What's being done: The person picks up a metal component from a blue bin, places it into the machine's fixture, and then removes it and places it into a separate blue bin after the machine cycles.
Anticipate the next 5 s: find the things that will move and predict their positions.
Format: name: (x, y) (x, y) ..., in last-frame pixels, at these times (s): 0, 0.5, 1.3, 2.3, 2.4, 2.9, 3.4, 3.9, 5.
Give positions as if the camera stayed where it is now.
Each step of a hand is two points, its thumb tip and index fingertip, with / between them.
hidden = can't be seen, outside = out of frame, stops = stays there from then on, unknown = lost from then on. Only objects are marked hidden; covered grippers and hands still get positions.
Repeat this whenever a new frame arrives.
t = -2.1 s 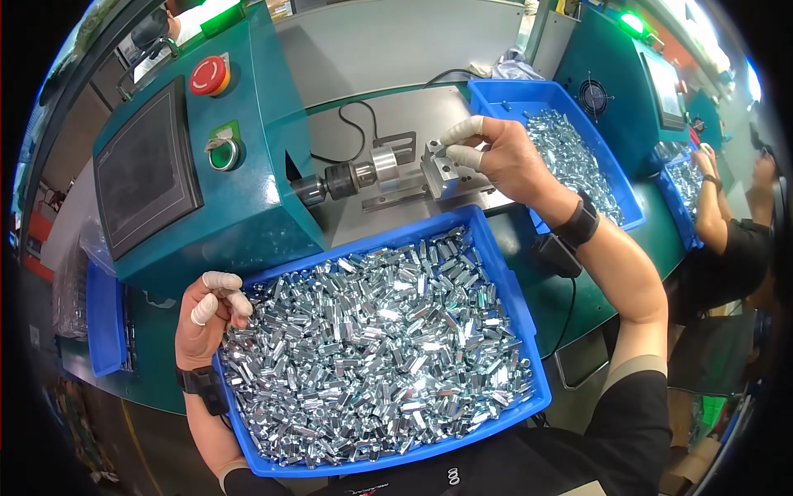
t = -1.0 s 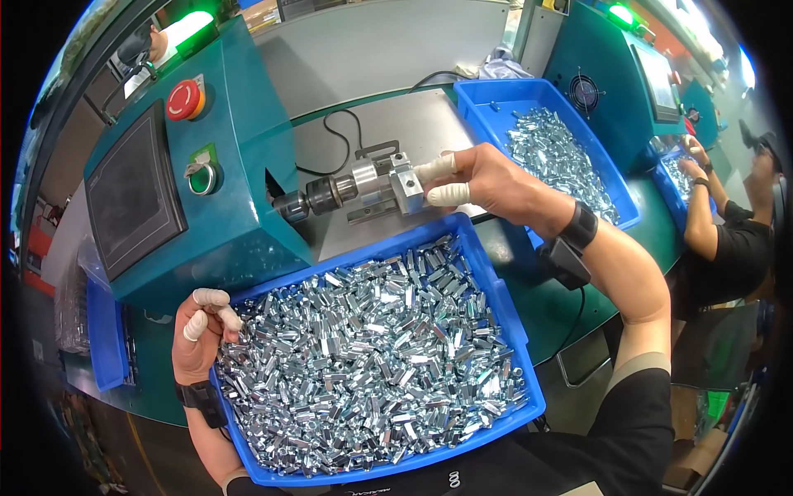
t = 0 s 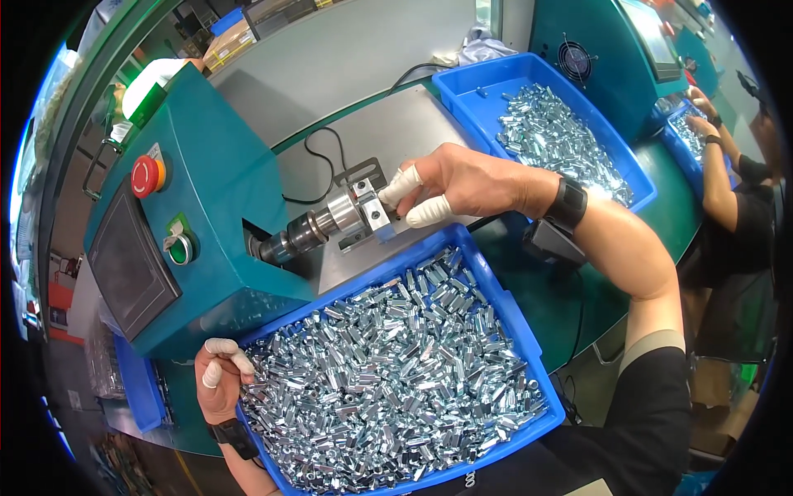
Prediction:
sliding metal fixture block: (373, 211) (374, 211) (417, 198) (412, 203) (412, 203) (412, 203) (412, 203) (406, 200) (374, 215)
small silver hex part: hidden hidden hidden (421, 230) (402, 172) (407, 169) (404, 172) hidden hidden
right hand: (411, 224)/(384, 205) (406, 210)/(390, 204) (417, 156)/(416, 122) (437, 245)/(432, 236) (414, 179)/(410, 165) (420, 174)/(419, 165) (416, 171)/(418, 163) (429, 200)/(425, 180) (403, 215)/(385, 203)

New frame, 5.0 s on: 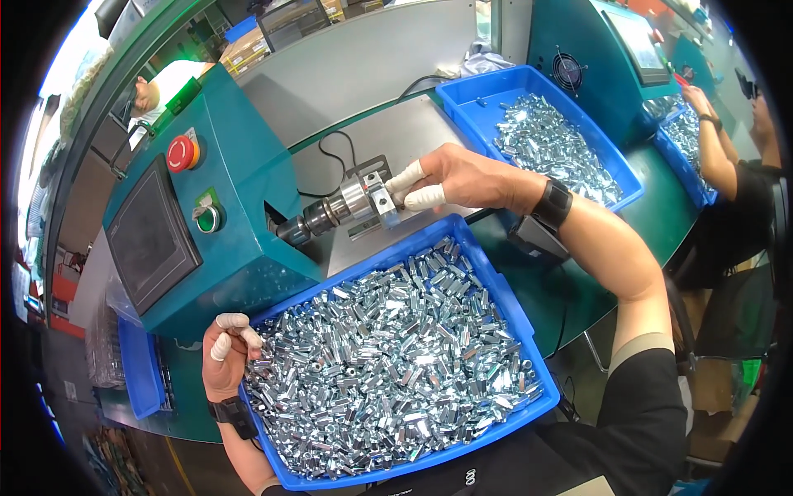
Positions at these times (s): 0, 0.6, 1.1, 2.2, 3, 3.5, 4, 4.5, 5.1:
sliding metal fixture block: (382, 201) (383, 200) (424, 196) (421, 189) (421, 189) (421, 189) (413, 189) (385, 199) (382, 201)
small silver hex part: hidden hidden hidden (416, 292) (407, 162) (409, 165) hidden hidden hidden
right hand: (407, 203)/(392, 194) (408, 200)/(393, 193) (403, 166)/(411, 145) (434, 291)/(415, 292) (416, 164)/(419, 156) (421, 166)/(422, 160) (427, 194)/(420, 175) (416, 207)/(393, 190) (405, 192)/(392, 190)

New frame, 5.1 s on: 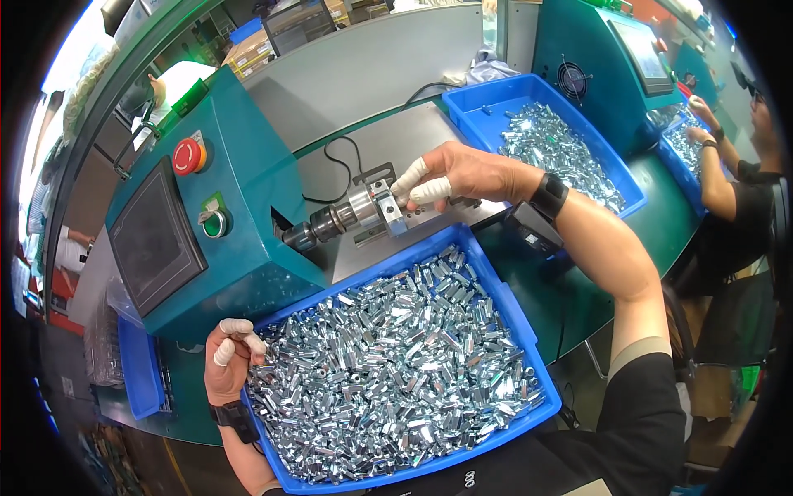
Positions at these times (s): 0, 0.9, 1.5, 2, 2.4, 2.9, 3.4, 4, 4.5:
sliding metal fixture block: (389, 208) (387, 215) (413, 185) (417, 198) stops
small silver hex part: hidden hidden hidden hidden hidden (433, 310) (426, 197) (414, 175) hidden
left hand: (225, 342)/(248, 326) (243, 330)/(263, 315) (242, 322)/(264, 306) (237, 328)/(258, 312) (229, 330)/(256, 312) (244, 324)/(267, 309) (226, 338)/(251, 320) (228, 339)/(251, 323) unknown
right hand: (412, 200)/(398, 197) (419, 189)/(414, 191) (421, 165)/(419, 135) (512, 104)/(516, 79) (434, 298)/(415, 291) (457, 303)/(431, 303) (442, 208)/(440, 199) (422, 177)/(422, 167) (435, 198)/(430, 179)

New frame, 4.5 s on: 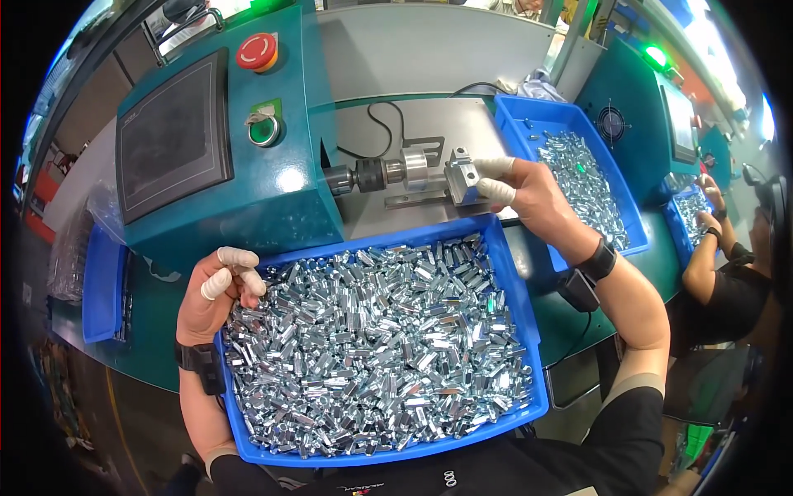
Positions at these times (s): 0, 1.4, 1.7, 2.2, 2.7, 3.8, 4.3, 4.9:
sliding metal fixture block: (462, 177) (437, 178) (438, 176) (468, 189) (469, 179) stops
small silver hex part: hidden hidden hidden hidden hidden (488, 248) (471, 154) (461, 158)
right hand: (480, 183)/(475, 165) (470, 187)/(446, 180) (467, 169)/(455, 174) (455, 158)/(465, 135) (545, 175)/(544, 151) (490, 240)/(494, 231) (482, 156)/(479, 149) (479, 168)/(470, 159)

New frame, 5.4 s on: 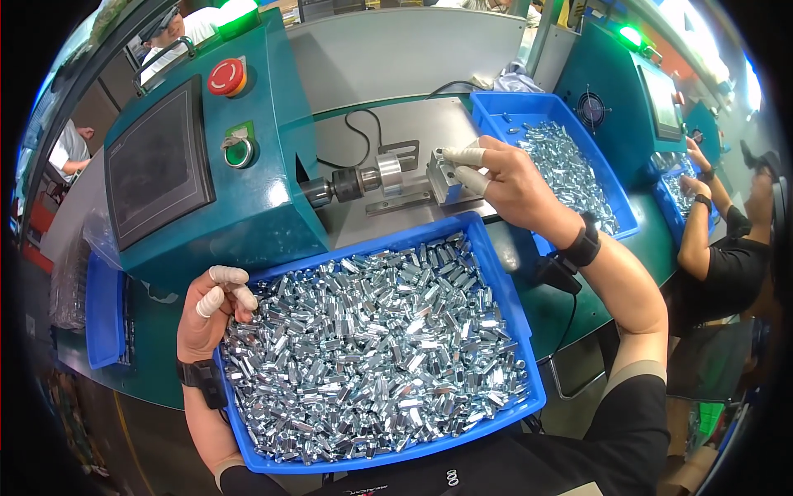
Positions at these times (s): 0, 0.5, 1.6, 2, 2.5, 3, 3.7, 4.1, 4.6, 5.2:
sliding metal fixture block: (445, 180) (445, 180) (445, 179) (438, 179) (414, 182) (414, 182) (434, 181) (447, 184) stops
right hand: (462, 173)/(448, 156) (459, 169)/(444, 155) (463, 177)/(456, 168) (454, 185)/(444, 172) (444, 191)/(424, 176) (438, 185)/(422, 177) (441, 161)/(440, 167) (431, 156)/(445, 137) (443, 150)/(450, 125) (464, 261)/(453, 252)

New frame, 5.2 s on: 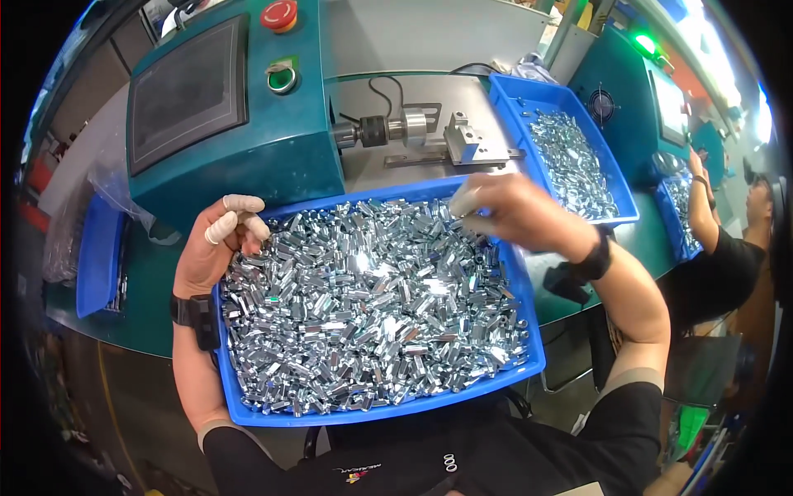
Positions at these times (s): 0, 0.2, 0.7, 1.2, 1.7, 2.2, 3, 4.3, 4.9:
small silver hex part: hidden hidden (451, 226) (465, 118) (461, 122) hidden hidden hidden hidden
right hand: (477, 216)/(467, 206) (456, 231)/(448, 222) (463, 224)/(460, 217) (483, 123)/(478, 115) (480, 135)/(475, 126) (479, 140)/(470, 124) (498, 107)/(492, 104) (534, 97)/(531, 100) (532, 94)/(529, 99)

